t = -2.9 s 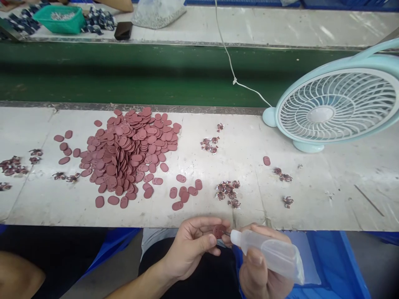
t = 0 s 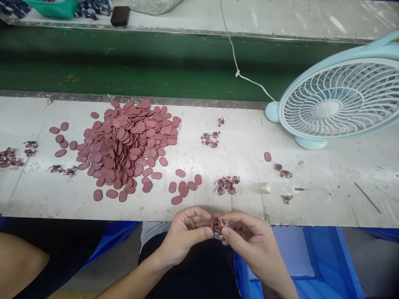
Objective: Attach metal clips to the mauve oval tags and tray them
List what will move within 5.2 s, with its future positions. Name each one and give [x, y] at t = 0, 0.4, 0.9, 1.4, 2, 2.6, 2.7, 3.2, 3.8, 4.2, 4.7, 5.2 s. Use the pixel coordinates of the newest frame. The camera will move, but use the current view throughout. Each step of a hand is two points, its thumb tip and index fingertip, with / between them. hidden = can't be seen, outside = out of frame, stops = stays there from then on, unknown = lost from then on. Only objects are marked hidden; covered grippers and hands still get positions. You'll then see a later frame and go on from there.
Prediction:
clear glue bottle: [277, 189] [277, 189] [277, 189] [277, 189] [277, 189] [277, 189] [277, 189] [277, 189] [277, 189] [281, 188] [280, 243] [274, 241]
mauve oval tag: [215, 225] [216, 224] [215, 221] [216, 220] [216, 216] [287, 241] [274, 239] [262, 233] [265, 230] hidden hidden hidden
mauve oval tag: [198, 179] [198, 179] [198, 179] [198, 179] [198, 179] [197, 181] [198, 182] [200, 192] [205, 207] [221, 223] stops
metal clip with ring: [221, 228] [221, 228] [220, 222] [221, 221] [222, 216] [291, 244] [278, 243] [266, 239] [266, 230] hidden hidden hidden
left hand: [214, 232]/[212, 222] [214, 231]/[213, 232] [212, 227]/[211, 230] [213, 226]/[213, 229] [213, 221]/[214, 221] [202, 183]/[204, 180] [204, 184]/[205, 184] [204, 195]/[204, 187] [203, 206]/[203, 198] [216, 226]/[220, 212] [220, 233]/[223, 215] [223, 234]/[224, 216]
right hand: [221, 227]/[217, 223] [221, 223]/[216, 220] [221, 221]/[214, 214] [222, 223]/[216, 215] [225, 219]/[220, 212] [293, 243]/[290, 240] [278, 240]/[277, 239] [260, 233]/[263, 231] [289, 232]/[286, 237] [305, 188]/[287, 179] [272, 241]/[262, 222] [254, 236]/[256, 219]

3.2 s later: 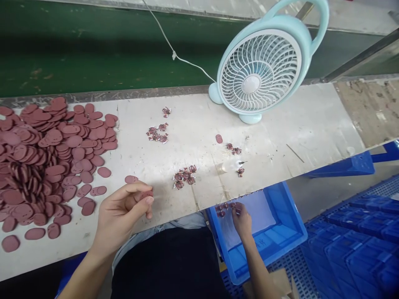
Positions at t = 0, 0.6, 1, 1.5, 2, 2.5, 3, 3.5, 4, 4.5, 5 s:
clear glue bottle: [229, 166] [229, 166] [230, 166] [224, 218] [222, 218] [224, 218] [226, 215] [225, 167] stops
mauve oval tag: [149, 195] [151, 211] [168, 222] [170, 223] [168, 221] [169, 221] [170, 221] [154, 214] [154, 214] [165, 219] [168, 219]
metal clip with ring: [237, 210] [230, 205] stops
metal clip with ring: [191, 180] [191, 180] [191, 180] [191, 180] [191, 180] [191, 180] [191, 180] [191, 180] [195, 186] [181, 217] [177, 216]
left hand: [151, 197]/[149, 189] [148, 211]/[148, 201] [164, 226]/[166, 211] [168, 232]/[170, 212] [169, 233]/[170, 213] [168, 232]/[169, 212] [168, 230]/[169, 211] [149, 219]/[151, 207] [150, 218]/[153, 206] [160, 225]/[163, 212] [167, 226]/[166, 229]
right hand: [232, 207]/[234, 204] [247, 200]/[246, 204] [243, 161]/[227, 157] [205, 224]/[200, 208] [196, 224]/[200, 205] [203, 224]/[199, 205] [212, 213]/[203, 203] [227, 174]/[217, 170] [193, 189]/[189, 186] [179, 221]/[177, 216] [172, 223]/[170, 219]

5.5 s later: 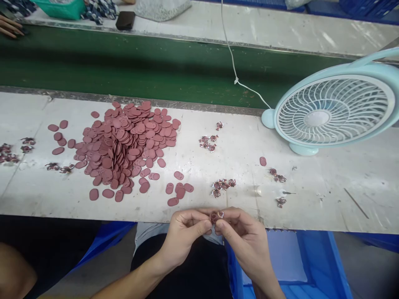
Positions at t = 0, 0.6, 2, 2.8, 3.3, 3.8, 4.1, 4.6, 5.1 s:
clear glue bottle: [269, 192] [269, 192] [269, 192] [261, 233] [260, 240] [264, 244] [267, 247] [270, 198] [268, 195]
mauve oval tag: [214, 218] [273, 239] [250, 240] stops
mauve oval tag: [188, 188] hidden [204, 208] [215, 227] [213, 224] [214, 224] [214, 225] [210, 221] [201, 215]
metal clip with ring: [219, 218] [278, 244] [250, 240] stops
left hand: [213, 223]/[212, 228] [191, 189]/[194, 184] [197, 207]/[200, 200] [211, 226]/[217, 216] [210, 226]/[215, 215] [210, 226]/[216, 215] [210, 226]/[216, 216] [206, 222]/[211, 212] [197, 214]/[203, 207]
right hand: [218, 222]/[218, 219] [279, 246]/[279, 242] [291, 239]/[274, 249] [263, 233]/[254, 218] [233, 239]/[236, 213] unknown

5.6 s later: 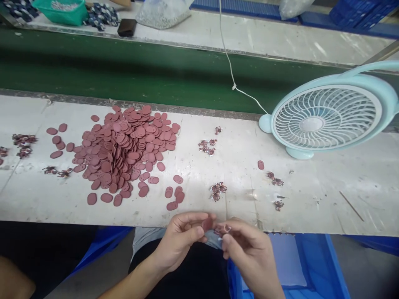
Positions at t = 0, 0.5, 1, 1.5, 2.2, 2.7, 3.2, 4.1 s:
mauve oval tag: [208, 223] [211, 232] [211, 228] [212, 224] [261, 237] [259, 250] [253, 247] [261, 245]
mauve oval tag: [178, 179] [178, 179] [178, 179] [178, 179] [178, 180] [166, 176] [178, 188] [192, 212]
metal clip with ring: [223, 230] [217, 230] [216, 228] [217, 224] [267, 239] [261, 254] [255, 250] [262, 244]
left hand: [205, 229]/[207, 216] [211, 243]/[211, 226] [210, 235]/[207, 237] [211, 230]/[208, 238] [180, 182]/[182, 178] [181, 179]/[179, 169] [183, 186]/[185, 181] [192, 212]/[196, 202]
right hand: [225, 228]/[220, 225] [215, 231]/[210, 236] [216, 233]/[207, 229] [217, 230]/[209, 226] [269, 242]/[265, 236] [257, 250]/[258, 248] [252, 248]/[254, 245] [295, 244]/[280, 241]

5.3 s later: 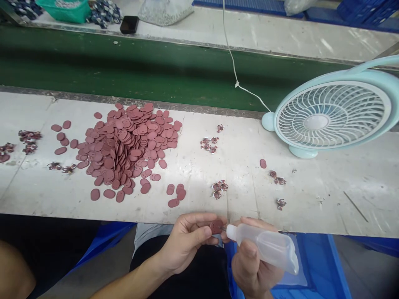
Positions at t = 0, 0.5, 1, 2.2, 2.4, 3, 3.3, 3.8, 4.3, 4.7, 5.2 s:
clear glue bottle: hidden hidden [271, 246] [266, 191] stops
mauve oval tag: [216, 227] [217, 225] [217, 224] [199, 212] [205, 217] [212, 225] [212, 222] [215, 221] [218, 219] [275, 238] [268, 241]
metal clip with ring: [224, 185] [224, 185] [224, 185] [239, 197] [234, 219] [216, 225] [216, 222] [219, 220] [222, 218] [282, 243] [270, 246]
left hand: [213, 229]/[217, 217] [213, 227]/[217, 217] [212, 226]/[216, 216] [197, 213]/[201, 205] [202, 220]/[205, 211] [208, 234]/[208, 219] [209, 230]/[207, 233] [209, 227]/[210, 229] [209, 225]/[212, 223] [182, 202]/[189, 191] [180, 203]/[191, 195]

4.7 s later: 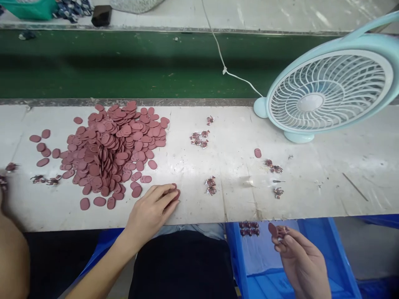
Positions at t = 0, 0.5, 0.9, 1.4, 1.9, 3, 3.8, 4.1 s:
clear glue bottle: [259, 181] [259, 181] [259, 181] [259, 181] [261, 181] [255, 240] [262, 205] [263, 196]
mauve oval tag: [272, 229] [268, 229] [261, 227] [263, 225] hidden hidden hidden hidden
mauve oval tag: hidden hidden hidden [169, 200] [200, 226] [204, 226] [206, 224] [201, 222]
metal clip with ring: [281, 232] [272, 234] [266, 232] [268, 226] hidden hidden hidden hidden
left hand: [175, 202]/[181, 191] [173, 204]/[184, 194] [176, 212]/[186, 203] [165, 207]/[170, 194] [196, 228]/[203, 214] [202, 229]/[208, 214] [203, 226]/[209, 212] [198, 224]/[204, 210]
right hand: [281, 234]/[280, 228] [270, 228]/[270, 229] [261, 227]/[263, 225] [270, 222]/[272, 225] [277, 179]/[255, 175] [239, 239]/[247, 220] unknown

